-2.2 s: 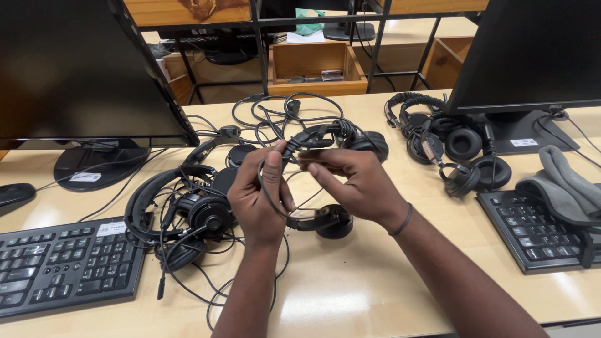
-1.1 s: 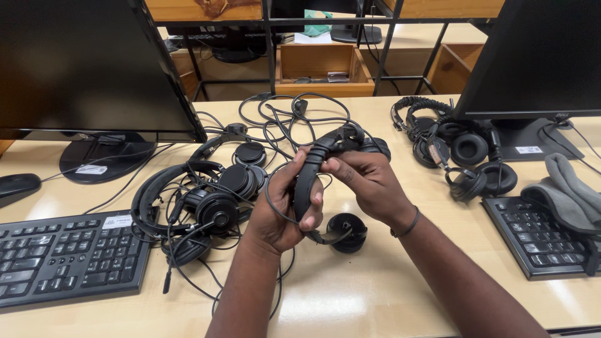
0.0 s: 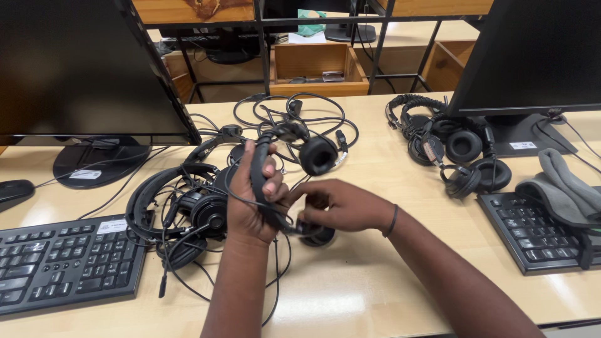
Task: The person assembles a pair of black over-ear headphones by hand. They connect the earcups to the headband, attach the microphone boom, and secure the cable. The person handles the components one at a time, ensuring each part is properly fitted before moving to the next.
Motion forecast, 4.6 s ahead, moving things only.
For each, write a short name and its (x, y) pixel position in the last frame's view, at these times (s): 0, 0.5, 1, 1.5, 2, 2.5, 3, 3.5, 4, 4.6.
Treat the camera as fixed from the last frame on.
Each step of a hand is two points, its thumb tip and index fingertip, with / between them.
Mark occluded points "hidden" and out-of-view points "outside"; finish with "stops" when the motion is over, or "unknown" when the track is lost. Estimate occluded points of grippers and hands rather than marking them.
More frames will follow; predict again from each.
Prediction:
black over-ear headset with cable: (265, 164) (274, 167) (247, 160) (250, 164) (246, 165) (246, 166) (244, 166) (246, 167) (272, 173) (324, 166)
left hand: (245, 146)/(270, 148) (256, 146)/(284, 150) (222, 145)/(253, 145) (227, 147)/(258, 147) (223, 145)/(254, 146) (222, 146)/(254, 147) (219, 146)/(253, 147) (223, 145)/(253, 145) (255, 145)/(281, 153) (292, 157)/(314, 153)
right hand: (304, 215)/(291, 208) (315, 200)/(297, 190) (349, 183)/(350, 179) (385, 152)/(377, 157) (337, 224)/(350, 216) (312, 256)/(320, 207) (325, 233)/(320, 189) (318, 211)/(322, 179) (333, 213)/(335, 183) (335, 208)/(321, 201)

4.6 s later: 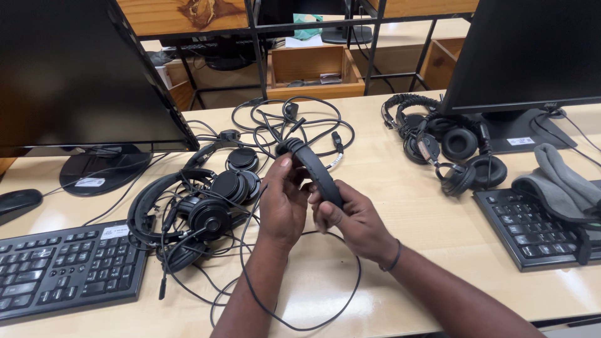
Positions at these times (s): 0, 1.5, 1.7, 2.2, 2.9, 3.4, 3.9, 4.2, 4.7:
black over-ear headset with cable: (314, 167) (285, 167) (289, 191) (308, 196) (328, 197) (343, 163) (325, 149) (319, 144) (296, 139)
left hand: (282, 160)/(304, 155) (296, 167)/(295, 149) (304, 173)/(297, 154) (324, 181)/(312, 157) (326, 156)/(325, 133) (321, 158)/(324, 129) (300, 145)/(297, 131) (293, 144)/(291, 128) (275, 141)/(269, 127)
right hand: (325, 207)/(312, 201) (308, 203)/(302, 211) (298, 222)/(283, 218) (309, 209)/(295, 218) (336, 176)/(329, 206) (342, 201)/(351, 210) (374, 186)/(369, 191) (380, 165)/(370, 167) (366, 219)/(364, 228)

